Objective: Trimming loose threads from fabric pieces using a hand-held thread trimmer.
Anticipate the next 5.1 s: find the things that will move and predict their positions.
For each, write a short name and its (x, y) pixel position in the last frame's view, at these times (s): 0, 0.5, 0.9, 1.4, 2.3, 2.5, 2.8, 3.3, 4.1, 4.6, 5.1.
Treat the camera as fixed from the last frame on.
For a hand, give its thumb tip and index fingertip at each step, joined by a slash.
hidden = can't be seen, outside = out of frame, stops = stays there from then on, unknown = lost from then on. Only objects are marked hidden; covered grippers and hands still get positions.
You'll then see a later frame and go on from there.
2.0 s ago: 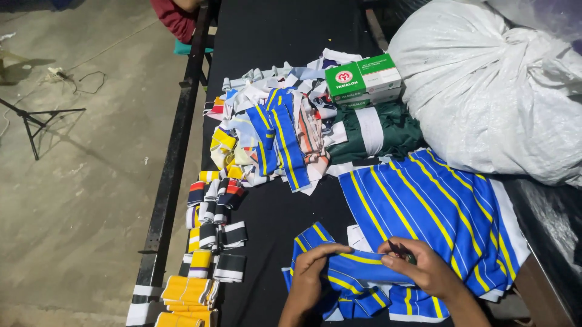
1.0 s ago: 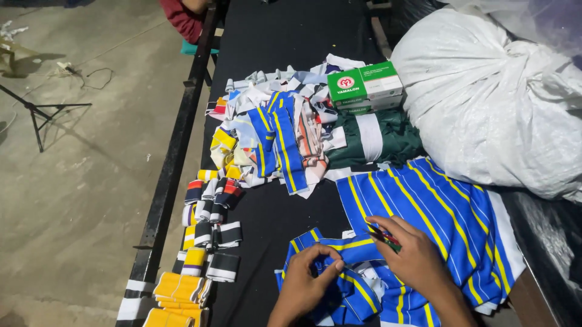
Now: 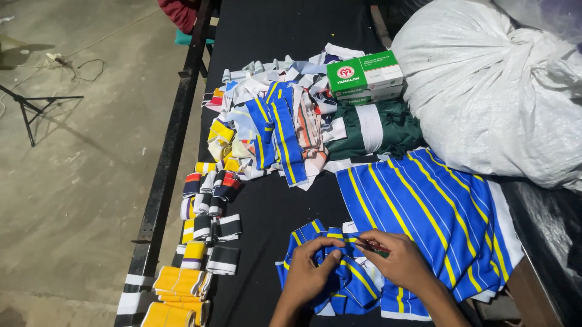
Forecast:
hand-held thread snips: (373, 247) (377, 251) (377, 255) (376, 262) stops
left hand: (339, 252)/(345, 247) (346, 256)/(346, 249) (347, 256)/(347, 244) (343, 252)/(346, 250) (349, 265)/(351, 247) (352, 267)/(354, 249) stops
right hand: (358, 251)/(357, 246) (360, 259)/(358, 251) (370, 262)/(361, 252) (371, 267)/(359, 262) (370, 264)/(360, 263) (368, 265)/(359, 263) (366, 264)/(358, 262) (368, 264)/(360, 260) (366, 266)/(358, 263) (365, 267)/(358, 267) (368, 266)/(359, 261)

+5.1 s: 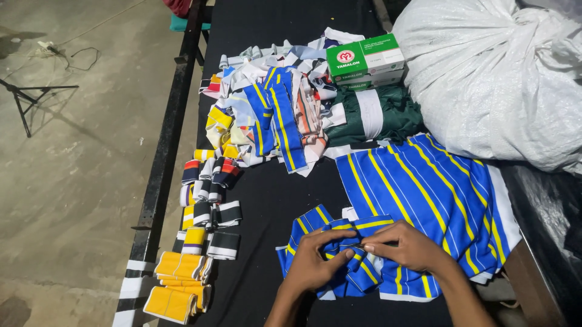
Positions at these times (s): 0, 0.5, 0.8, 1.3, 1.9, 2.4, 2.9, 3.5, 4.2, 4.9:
right hand: (367, 249)/(358, 245) (367, 249)/(359, 245) (367, 249)/(359, 245) (366, 249)/(356, 246) (365, 251)/(356, 246) (367, 249)/(358, 247) (364, 252)/(357, 252) (362, 251)/(367, 263) (362, 252)/(365, 263) (356, 250)/(350, 237)

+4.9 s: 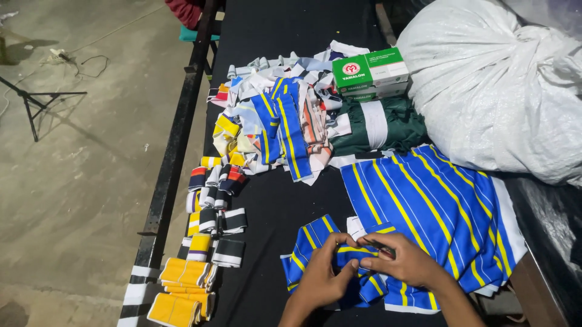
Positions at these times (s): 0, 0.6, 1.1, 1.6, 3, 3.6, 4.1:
hand-held thread snips: (382, 249) (389, 246) (399, 242) (393, 243) (385, 242) (386, 252) (385, 253)
left hand: (357, 260)/(355, 246) (347, 258)/(342, 252) (328, 239)/(317, 241) (326, 231)/(323, 246) (353, 258)/(362, 253) (355, 254)/(357, 243) (359, 257)/(358, 244)
right hand: (361, 259)/(355, 246) (367, 254)/(367, 251) (380, 253)/(376, 248) (377, 252)/(368, 249) (367, 247)/(362, 245) (376, 258)/(365, 251) (377, 262)/(366, 252)

